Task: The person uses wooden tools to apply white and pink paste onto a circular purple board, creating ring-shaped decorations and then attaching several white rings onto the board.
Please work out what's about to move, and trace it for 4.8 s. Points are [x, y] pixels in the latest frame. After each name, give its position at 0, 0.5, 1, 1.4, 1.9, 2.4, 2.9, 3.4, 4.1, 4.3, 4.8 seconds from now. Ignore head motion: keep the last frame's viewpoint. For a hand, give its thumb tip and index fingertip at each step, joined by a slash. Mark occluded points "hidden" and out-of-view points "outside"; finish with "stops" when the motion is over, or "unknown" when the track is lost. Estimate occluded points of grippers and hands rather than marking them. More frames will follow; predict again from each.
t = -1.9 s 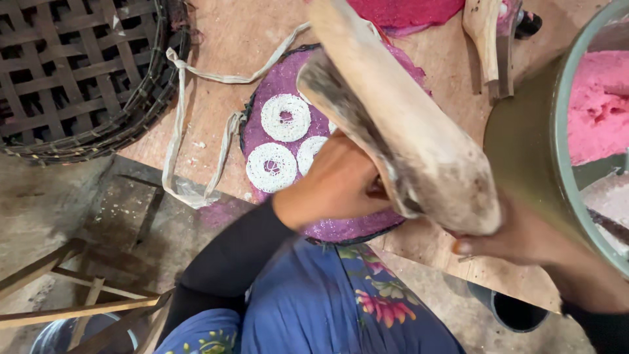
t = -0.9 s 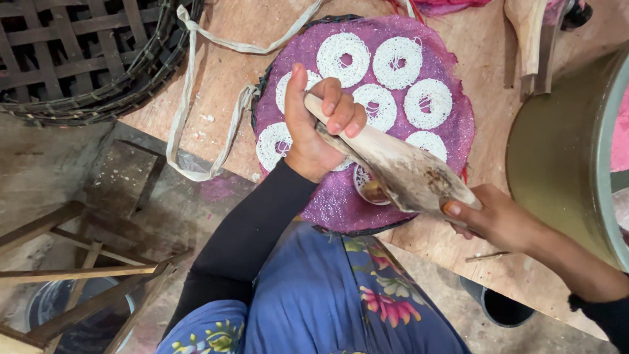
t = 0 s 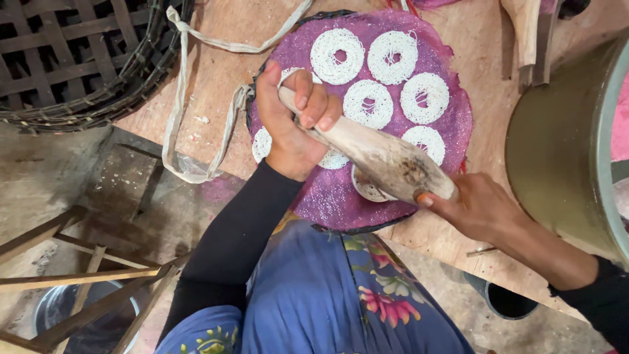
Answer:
weathered wooden press plunger: [388, 160] [425, 158] [430, 159] [452, 152] [408, 157] [307, 127] [289, 120] [281, 137] [510, 174] [591, 204] outside
wooden press barrel with brass nozzle: [366, 174] [391, 165] [401, 163] [416, 153] [378, 173] [278, 165] [270, 162] [257, 185] [433, 224] [425, 246] [367, 202]
white plastic ring mold: [374, 181] [374, 181] [374, 181] [374, 181] [374, 181] [384, 177] [362, 195] [353, 201] stops
left hand: [267, 64]/[294, 108] [354, 85]/[389, 88] [381, 167]/[373, 177] [369, 166]/[379, 155] [409, 176]/[425, 137] [334, 153]/[326, 121] [326, 150]/[310, 115] [311, 150]/[296, 122] [450, 185]/[447, 174] [413, 213]/[424, 197] [365, 211]/[399, 174]
right hand: [420, 200]/[449, 204] [452, 209]/[454, 207] [458, 214]/[451, 215] [474, 209]/[457, 211] [485, 178]/[428, 185] [382, 204]/[389, 152] [366, 230]/[362, 158] [403, 192]/[398, 144] [598, 53]/[611, 13] [548, 177]/outside outside

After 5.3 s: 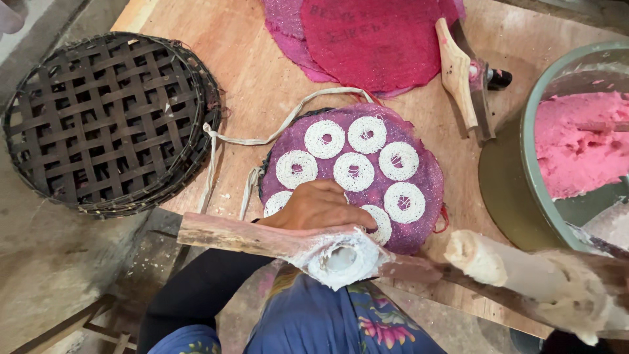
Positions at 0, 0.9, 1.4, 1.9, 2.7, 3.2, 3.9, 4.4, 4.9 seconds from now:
weathered wooden press plunger: [545, 280] [372, 149] [371, 160] [371, 173] [313, 143] [344, 119] [379, 118] [375, 106] [357, 86]
wooden press barrel with brass nozzle: [339, 258] [273, 165] [283, 176] [286, 182] [241, 211] [319, 197] [386, 194] [385, 154] [388, 148]
paste-covered knife: [604, 246] [604, 246] [604, 246] [604, 246] outside outside [439, 211] [461, 196] [456, 192]
left hand: [355, 235]/[367, 221] [278, 133]/[301, 119] [299, 139]/[320, 130] [316, 163]/[315, 165] [255, 145]/[277, 133] [310, 153]/[280, 104] [406, 148]/[396, 125] [384, 141]/[392, 142] [408, 121]/[417, 118]
right hand: [487, 204]/[502, 211] [405, 208]/[401, 207] [444, 186]/[426, 163] [456, 199]/[446, 176] outside outside [473, 256]/[471, 222] [492, 252]/[496, 237] [482, 250]/[479, 261]

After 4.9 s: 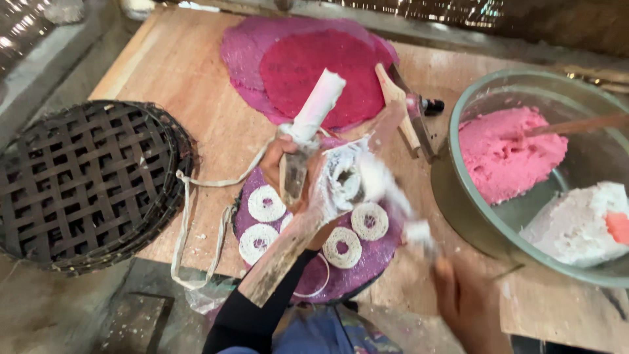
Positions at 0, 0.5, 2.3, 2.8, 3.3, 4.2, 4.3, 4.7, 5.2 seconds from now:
weathered wooden press plunger: [303, 133] [306, 119] [331, 177] [399, 256] [402, 226] [333, 263] [328, 268] [332, 268] [351, 264]
wooden press barrel with brass nozzle: [339, 182] [283, 158] [239, 175] [269, 183] [309, 259] [304, 277] [303, 284] [308, 284] [327, 285]
paste-covered knife: [403, 211] [458, 247] hidden [556, 227] stops
left hand: [349, 156]/[359, 153] [296, 133]/[279, 124] [265, 173]/[276, 171] [297, 192]/[297, 167] [336, 283]/[327, 252] [191, 226]/[241, 236] [194, 229]/[237, 245] [205, 223]/[233, 250] [234, 223]/[250, 245]
right hand: [438, 262]/[439, 273] [476, 283]/[461, 266] unknown

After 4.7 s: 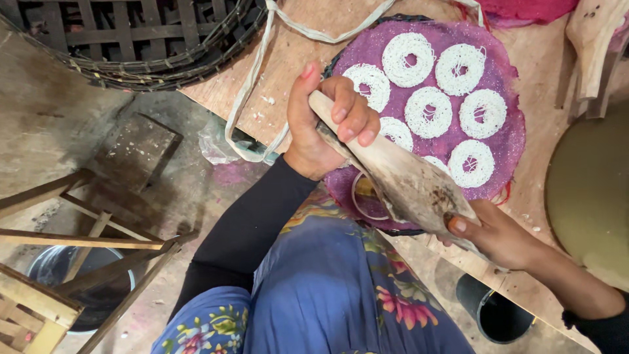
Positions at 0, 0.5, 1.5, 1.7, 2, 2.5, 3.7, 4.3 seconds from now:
weathered wooden press plunger: [418, 187] [437, 191] [424, 180] [451, 181] [443, 166] [365, 121] outside outside
wooden press barrel with brass nozzle: [378, 189] [394, 198] [393, 190] [409, 179] [399, 159] [329, 151] outside outside
wooden press with black nozzle: [597, 34] [597, 34] [597, 34] [597, 34] [597, 34] [597, 34] [597, 34] outside
white plastic ring mold: [376, 197] [376, 197] [376, 197] [376, 197] [375, 194] [374, 190] [502, 233] [502, 233]
round tray with purple mesh and white rings: [423, 124] [423, 124] [423, 124] [423, 124] [423, 124] [423, 124] [423, 124] [440, 129]
left hand: [305, 60]/[329, 118] [333, 78]/[343, 118] [330, 73]/[350, 102] [343, 81]/[399, 77] [436, 205]/[451, 171] [390, 156]/[372, 108] [414, 78]/[403, 22] [353, 111]/[356, 108]
right hand: [454, 221]/[441, 232] [464, 218]/[480, 249] [458, 217]/[472, 241] [483, 228]/[486, 243] [489, 226]/[469, 232] [364, 217]/[401, 164] [495, 61]/[527, 34] [591, 42]/outside

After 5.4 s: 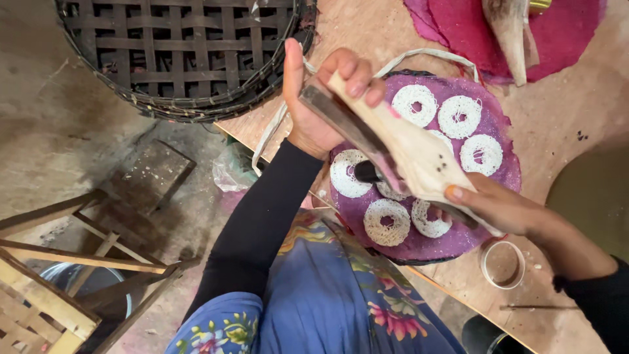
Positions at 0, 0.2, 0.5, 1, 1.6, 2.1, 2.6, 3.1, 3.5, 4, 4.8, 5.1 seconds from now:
wooden press with black nozzle: [413, 162] [401, 160] [394, 160] [415, 159] [450, 179] [434, 215] [426, 210] [595, 217] [616, 230] [605, 218] [455, 180] [447, 183]
round tray with purple mesh and white rings: [423, 165] [423, 165] [423, 165] [423, 165] [423, 165] [423, 165] [423, 165] [423, 165] [434, 156] [415, 152] [419, 155] [419, 155]
left hand: [284, 40]/[341, 76] [281, 56]/[318, 89] [269, 58]/[301, 93] [283, 46]/[323, 94] [328, 38]/[371, 99] [349, 114]/[370, 146] [343, 112]/[369, 152] [438, 247]/[439, 233] [466, 259]/[472, 244] [424, 262]/[442, 252] [313, 76]/[416, 101] [349, 90]/[369, 127]
right hand: [450, 189]/[431, 203] [432, 188]/[430, 205] [421, 186]/[423, 200] [446, 196]/[435, 180] [491, 219]/[471, 210] [470, 238]/[468, 257] [464, 240]/[458, 241] outside/[557, 223] outside/[597, 235] outside/[591, 224] [513, 215]/[478, 220] [485, 206]/[483, 226]

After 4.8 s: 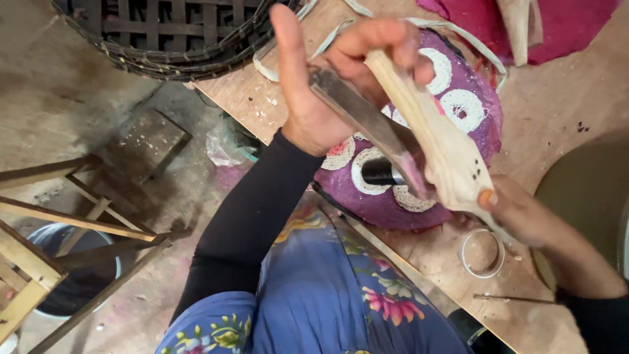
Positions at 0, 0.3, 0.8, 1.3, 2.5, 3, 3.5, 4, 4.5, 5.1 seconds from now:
wooden press with black nozzle: [437, 162] [425, 165] [419, 163] [418, 113] [590, 94] [532, 73] outside [584, 287] [540, 248] [394, 142]
round tray with purple mesh and white rings: [403, 133] [403, 133] [403, 133] [403, 133] [403, 133] [400, 133] [414, 126] [429, 144] [404, 133] [404, 133]
left hand: [273, 21]/[379, 51] [323, 51]/[342, 93] [319, 57]/[333, 93] outside/[323, 35] [280, 173]/[276, 172] [323, 190]/[316, 197] [270, 124]/[278, 114] [356, 62]/[350, 68] [428, 44]/outside outside/[326, 43]
right hand: [489, 197]/[456, 203] [463, 188]/[461, 210] [453, 190]/[455, 201] [463, 133]/[460, 157] [506, 129]/[513, 121] [497, 113]/[516, 96] [555, 176]/[568, 171] [492, 257]/[531, 260] [464, 252]/[471, 249] [418, 183]/[424, 208]

